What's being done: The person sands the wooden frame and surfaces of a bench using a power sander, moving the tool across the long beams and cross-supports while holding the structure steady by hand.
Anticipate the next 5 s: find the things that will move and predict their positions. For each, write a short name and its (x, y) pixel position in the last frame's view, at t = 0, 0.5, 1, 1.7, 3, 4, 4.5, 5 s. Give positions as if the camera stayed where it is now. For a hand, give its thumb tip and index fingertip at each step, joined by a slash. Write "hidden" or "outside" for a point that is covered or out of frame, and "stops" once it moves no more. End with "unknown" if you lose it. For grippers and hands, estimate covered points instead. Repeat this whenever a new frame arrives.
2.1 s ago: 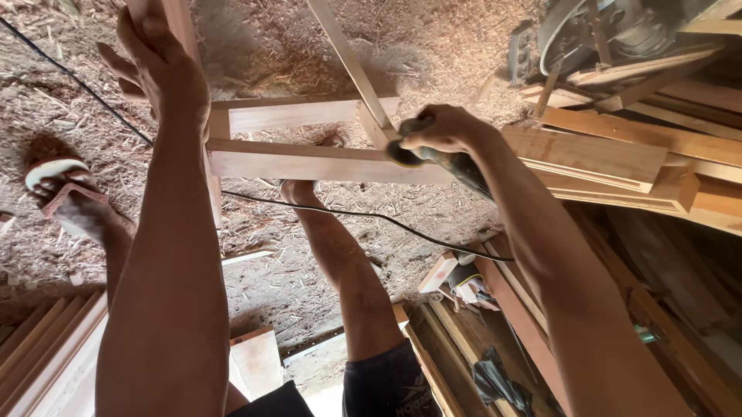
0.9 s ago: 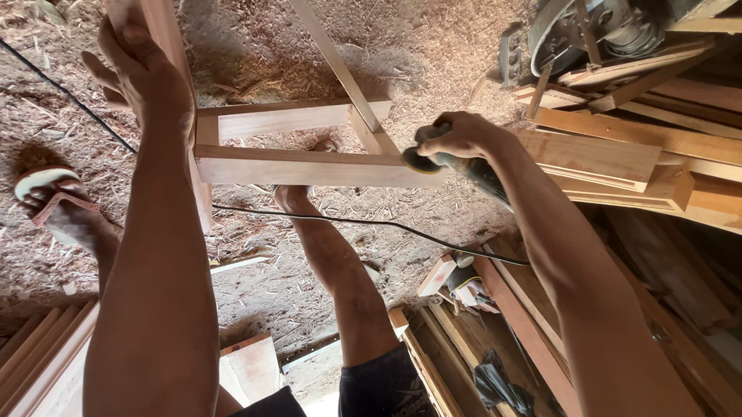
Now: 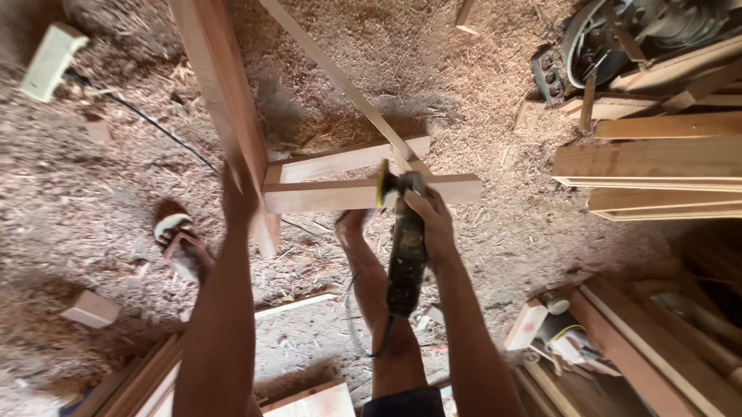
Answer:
dark green corded power sander with yellow disc: (406, 237) (345, 289) (292, 325) (374, 306) outside hidden hidden hidden
left hand: (238, 167)/(237, 163) (306, 344)/(323, 342) (268, 390)/(288, 376) (325, 385)/(328, 374) outside/(91, 351) unknown
right hand: (412, 197)/(412, 187) (370, 248)/(358, 240) (321, 276)/(311, 261) (443, 262)/(424, 258) outside/(21, 203) (191, 312)/(223, 277) (204, 287)/(241, 262) (255, 324)/(263, 341)

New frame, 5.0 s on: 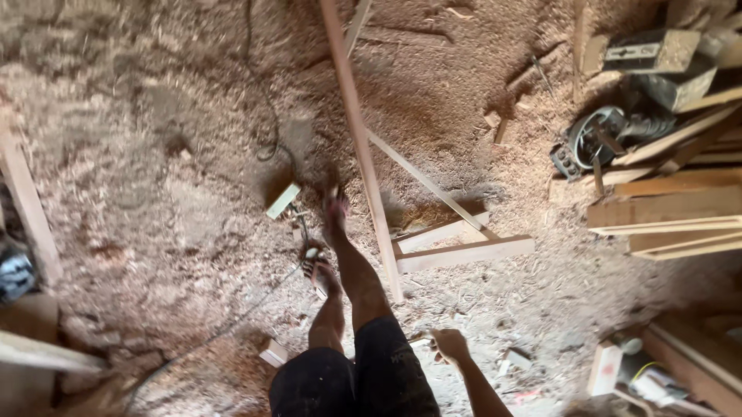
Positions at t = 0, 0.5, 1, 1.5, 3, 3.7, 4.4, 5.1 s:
long wooden bench: (354, 104) (354, 104) (354, 104) (339, 81) (317, 72) (337, 97) (414, 53) (473, 64)
left hand: (275, 352)/(267, 347) (344, 179)/(345, 181) (329, 83)/(331, 94) (320, 77)/(324, 88) (276, 64)/(294, 86) (282, 96)/(300, 118) (429, 81)/(418, 96) (484, 70)/(460, 75)
right hand: (427, 327)/(428, 341) (398, 232)/(396, 242) (377, 136)/(373, 146) (352, 112)/(364, 101) (380, 120)/(395, 144) (408, 113)/(397, 148) (440, 115)/(452, 125) (404, 131)/(411, 143)

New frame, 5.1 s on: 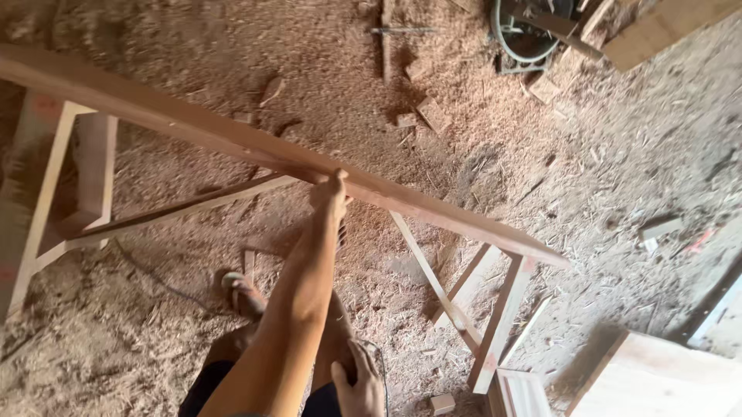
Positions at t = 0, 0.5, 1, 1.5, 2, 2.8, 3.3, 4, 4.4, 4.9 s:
dark green corded power sander with yellow disc: hidden hidden hidden outside outside outside outside outside outside (58, 322)
long wooden bench: (330, 174) (342, 171) (347, 167) stops
left hand: (344, 169)/(333, 182) (337, 182)/(327, 191) (261, 348)/(264, 341) outside outside outside outside outside outside (141, 378)/(143, 351)
right hand: (338, 366)/(356, 342) (343, 352)/(356, 332) outside/(330, 394) outside outside outside outside outside (145, 344)/(144, 344) (16, 275)/(49, 253)

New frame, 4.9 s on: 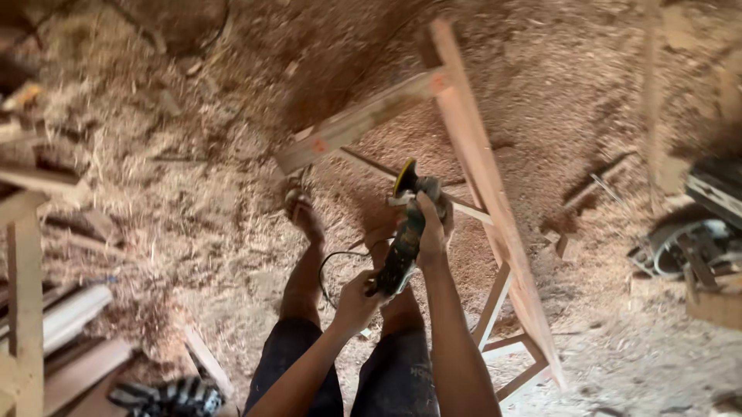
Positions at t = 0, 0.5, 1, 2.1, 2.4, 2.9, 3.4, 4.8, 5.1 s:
dark green corded power sander with yellow disc: (405, 237) (316, 187) (342, 151) (302, 171) (315, 167) (363, 148) (363, 136) (451, 110) (432, 117)
long wooden bench: (496, 226) (496, 226) (454, 206) (451, 207) (449, 206) (449, 199) (460, 197) (489, 194) (487, 189)
left hand: (388, 295)/(382, 273) (251, 213)/(264, 210) (247, 159)/(289, 155) (253, 162)/(290, 158) (250, 158)/(288, 155) (249, 154)/(285, 162) (265, 146)/(288, 150) (274, 163)/(277, 163) (275, 159)/(283, 159)
right hand: (423, 200)/(428, 193) (293, 189)/(308, 165) (330, 156)/(341, 128) (285, 181)/(298, 149) (299, 174)/(314, 146) (350, 151)/(360, 140) (345, 141)/(362, 110) (434, 102)/(454, 83) (411, 119)/(435, 94)

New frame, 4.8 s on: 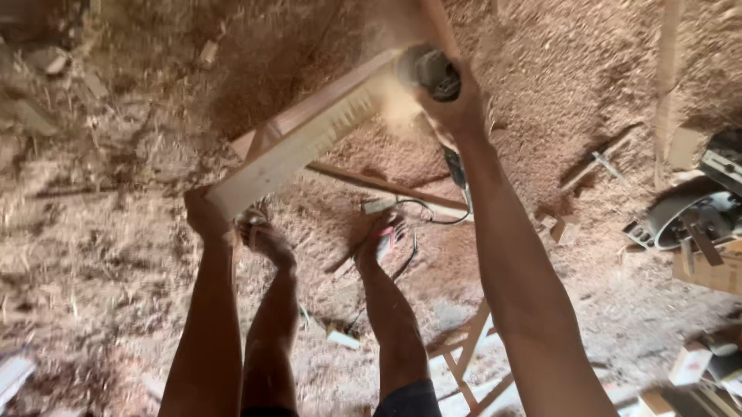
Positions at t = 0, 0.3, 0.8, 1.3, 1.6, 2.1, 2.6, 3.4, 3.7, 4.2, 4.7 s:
dark green corded power sander with yellow disc: (443, 102) (417, 114) (374, 145) (442, 99) (393, 113) (310, 198) (348, 150) (410, 159) (476, 222) (482, 162) (446, 72)
long wooden bench: (489, 197) (488, 193) (488, 213) (475, 195) (496, 207) (491, 222) (489, 223) (522, 229) (524, 231) (480, 223) (480, 223)
left hand: (199, 189)/(205, 186) (198, 186)/(211, 181) (192, 181)/(208, 173) (196, 183)/(206, 176) (198, 181)/(208, 174) (160, 189)/(198, 174) (193, 173)/(207, 168) (255, 169)/(233, 152) (271, 143)/(255, 146) (358, 144)/(349, 135) (459, 141)/(443, 114)
right hand: (416, 89)/(441, 58) (385, 117)/(414, 76) (335, 147)/(358, 98) (410, 83)/(442, 51) (358, 113)/(382, 72) (266, 210)/(283, 161) (311, 140)/(338, 102) (392, 147)/(416, 123) (479, 186)/(500, 175) (481, 131)/(509, 127) (446, 41)/(485, 35)

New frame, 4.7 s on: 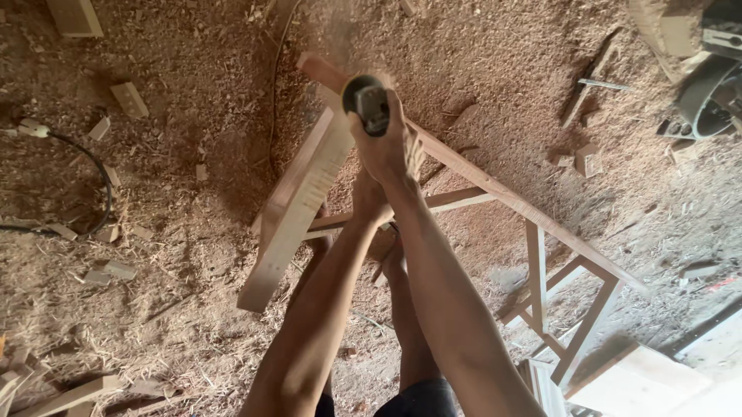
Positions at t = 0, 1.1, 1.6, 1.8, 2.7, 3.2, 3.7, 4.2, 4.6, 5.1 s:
dark green corded power sander with yellow disc: (373, 133) (327, 105) (396, 141) (428, 159) (355, 122) (453, 181) (514, 226) (491, 206) (449, 187) (526, 229)
left hand: (412, 179)/(392, 159) (374, 154)/(358, 143) (427, 193)/(416, 180) (454, 211)/(443, 196) (373, 173)/(363, 162) (462, 226)/(452, 211) (522, 265)/(513, 248) (489, 251)/(481, 234) (452, 221)/(441, 204) (527, 267)/(521, 248)
right hand: (357, 118)/(390, 89) (304, 92)/(333, 54) (382, 128)/(415, 98) (418, 146)/(450, 123) (332, 91)/(363, 68) (447, 166)/(480, 145) (516, 211)/(540, 204) (493, 188)/(518, 178) (446, 162)/(474, 139) (515, 218)/(548, 201)

